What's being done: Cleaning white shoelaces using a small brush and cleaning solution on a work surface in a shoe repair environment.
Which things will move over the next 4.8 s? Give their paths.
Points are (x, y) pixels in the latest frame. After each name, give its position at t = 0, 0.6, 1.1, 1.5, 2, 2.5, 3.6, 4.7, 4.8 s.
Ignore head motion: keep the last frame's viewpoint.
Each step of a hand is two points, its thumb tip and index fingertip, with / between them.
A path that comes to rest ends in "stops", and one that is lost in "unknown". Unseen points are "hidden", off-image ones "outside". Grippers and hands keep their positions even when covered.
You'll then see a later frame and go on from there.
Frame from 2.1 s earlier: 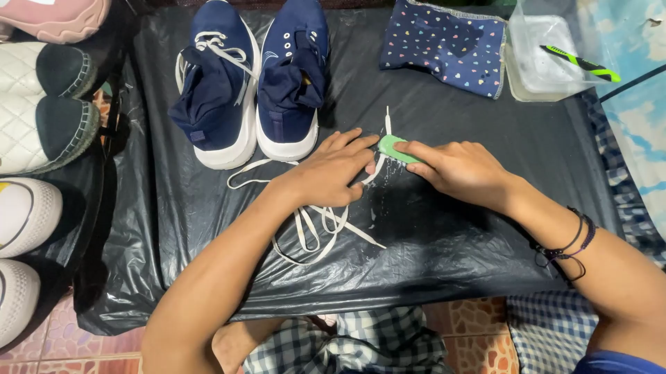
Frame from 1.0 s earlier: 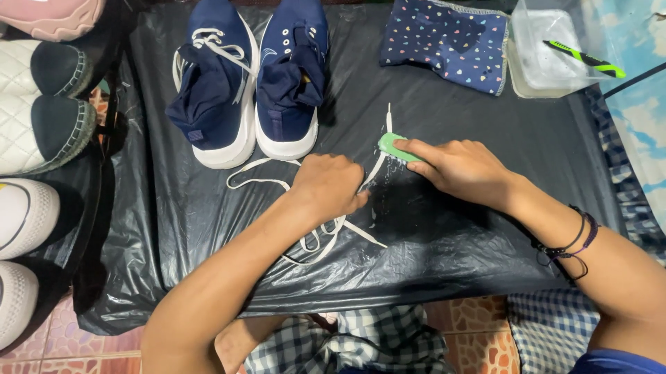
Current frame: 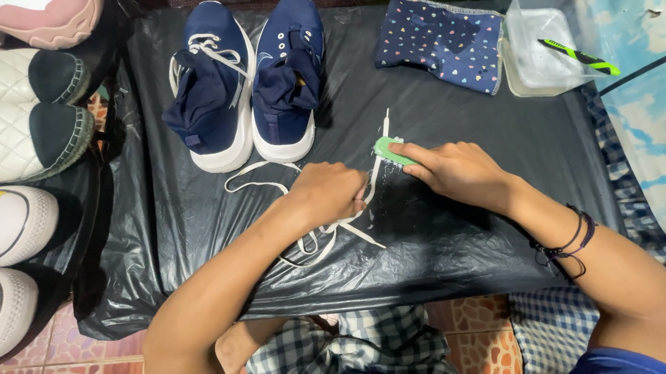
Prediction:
small green scrub brush: (396, 153) (397, 148) (401, 147) (404, 173) (396, 183) (393, 177) (395, 183) (391, 186) (389, 194)
left hand: (356, 202)/(351, 200) (369, 195)/(368, 183) (358, 225)/(382, 161) (373, 228)/(385, 153) (383, 226)/(385, 145) (385, 229)/(383, 143) stops
right hand: (410, 165)/(391, 153) (413, 162)/(392, 146) (415, 161)/(394, 143) (421, 188)/(395, 164) (409, 202)/(386, 180) (408, 195)/(387, 173) (411, 204)/(397, 187) (408, 205)/(397, 190) (401, 216)/(386, 197)

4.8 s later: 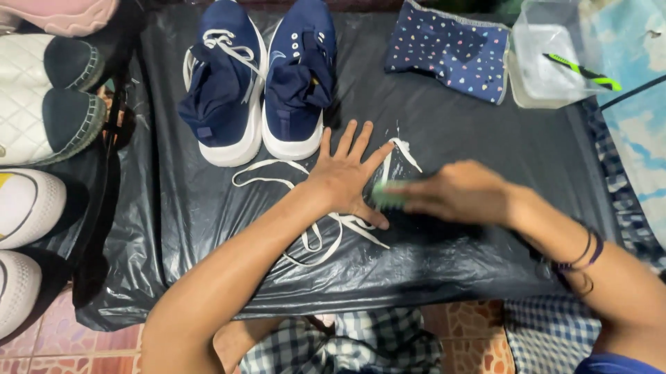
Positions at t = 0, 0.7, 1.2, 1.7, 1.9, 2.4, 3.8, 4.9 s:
small green scrub brush: (395, 194) (394, 206) (395, 205) (405, 162) (412, 144) (406, 165) (406, 165) (406, 175)
left hand: (389, 233)/(390, 143) (387, 234)/(390, 142) (386, 234)/(389, 142) (388, 216)/(391, 147) (387, 216)/(393, 152) (390, 222)/(392, 147) (390, 228)/(390, 146) (390, 229)/(391, 145)
right hand: (407, 216)/(392, 198) (411, 217)/(389, 199) (412, 220)/(390, 202) (420, 173)/(405, 159) (422, 157)/(408, 142) (420, 179)/(401, 160) (420, 180)/(402, 163) (416, 193)/(413, 183)

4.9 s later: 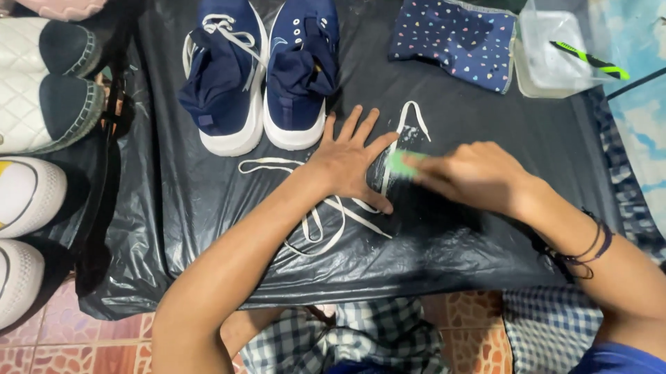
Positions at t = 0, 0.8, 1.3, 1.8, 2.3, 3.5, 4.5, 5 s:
small green scrub brush: (410, 165) (409, 157) (406, 178) (406, 166) (412, 154) (407, 167) (404, 158) (403, 169)
left hand: (393, 219)/(394, 135) (397, 214)/(398, 131) (394, 205)/(398, 136) (394, 210)/(395, 132) (395, 211)/(394, 132) (393, 212)/(392, 132) stops
right hand: (420, 183)/(417, 174) (416, 174)/(415, 156) (418, 191)/(405, 166) (420, 178)/(408, 154) (424, 167)/(413, 141) (416, 179)/(412, 154) (411, 172)/(408, 151) (414, 185)/(404, 158)

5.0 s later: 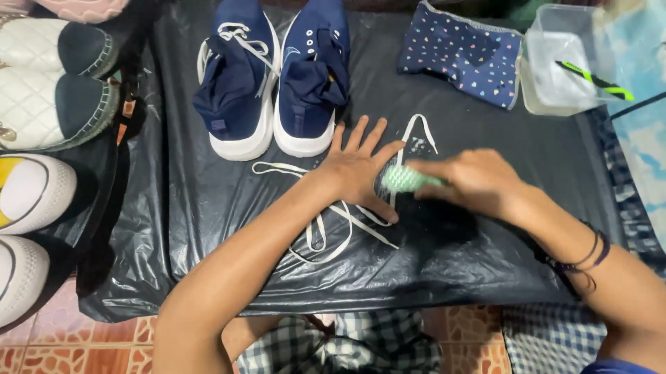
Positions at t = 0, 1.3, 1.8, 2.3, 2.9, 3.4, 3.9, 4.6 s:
small green scrub brush: (410, 180) (411, 169) (418, 162) (427, 149) (421, 151) (422, 153) (426, 153) (410, 191)
left hand: (400, 227)/(400, 143) (398, 224)/(404, 142) (390, 201)/(400, 147) (393, 192)/(376, 187) (383, 216)/(387, 204) (391, 193)/(402, 167) (382, 202)/(401, 161) (396, 227)/(403, 139)
right hand: (421, 196)/(411, 169) (418, 186)/(413, 160) (424, 177)/(418, 150) (428, 161)/(432, 143) (425, 165)/(425, 146) (426, 165)/(424, 147) (433, 165)/(428, 144) (422, 206)/(404, 172)

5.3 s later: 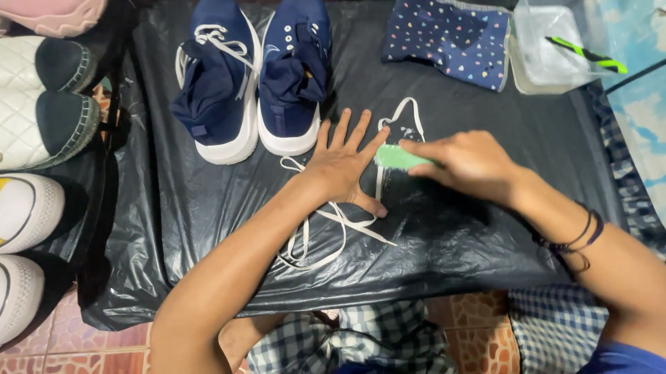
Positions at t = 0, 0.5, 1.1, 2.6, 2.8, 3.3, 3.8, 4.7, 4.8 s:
small green scrub brush: (402, 158) (406, 159) (397, 190) (398, 167) (391, 191) (392, 196) (388, 194) (405, 166) (402, 188)
left hand: (387, 220)/(385, 129) (386, 206)/(384, 142) (381, 225)/(383, 141) stops
right hand: (415, 174)/(402, 147) (417, 172)/(416, 160) (414, 206)/(398, 175) (416, 184)/(408, 169) (413, 201)/(408, 191) (407, 208)/(402, 197) (405, 209)/(399, 195) (421, 183)/(403, 160) (419, 200)/(405, 177)

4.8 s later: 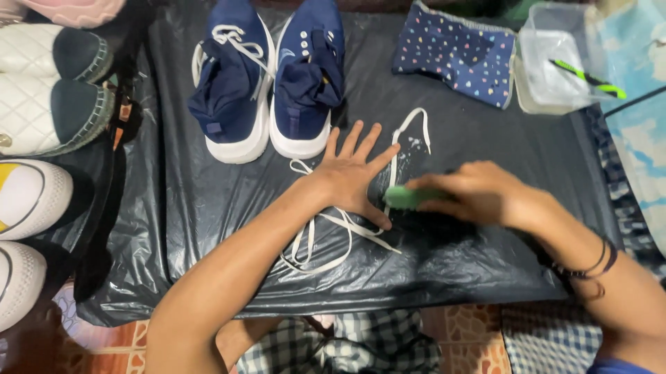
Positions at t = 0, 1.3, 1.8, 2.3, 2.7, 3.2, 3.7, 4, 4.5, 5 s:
small green scrub brush: (410, 196) (411, 184) (406, 183) (401, 196) (414, 164) (413, 172) (411, 178) (414, 170) (404, 186) (402, 184)
left hand: (394, 234)/(396, 144) (399, 213)/(396, 147) (397, 225)/(398, 147) stops
right hand: (427, 210)/(414, 186) (425, 196)/(413, 178) (420, 195)/(409, 174) (416, 209)/(413, 192) (426, 176)/(423, 161) (426, 184)/(422, 171) (424, 190)/(420, 173) (423, 182)/(421, 168) (421, 200)/(420, 180) (422, 201)/(416, 174)

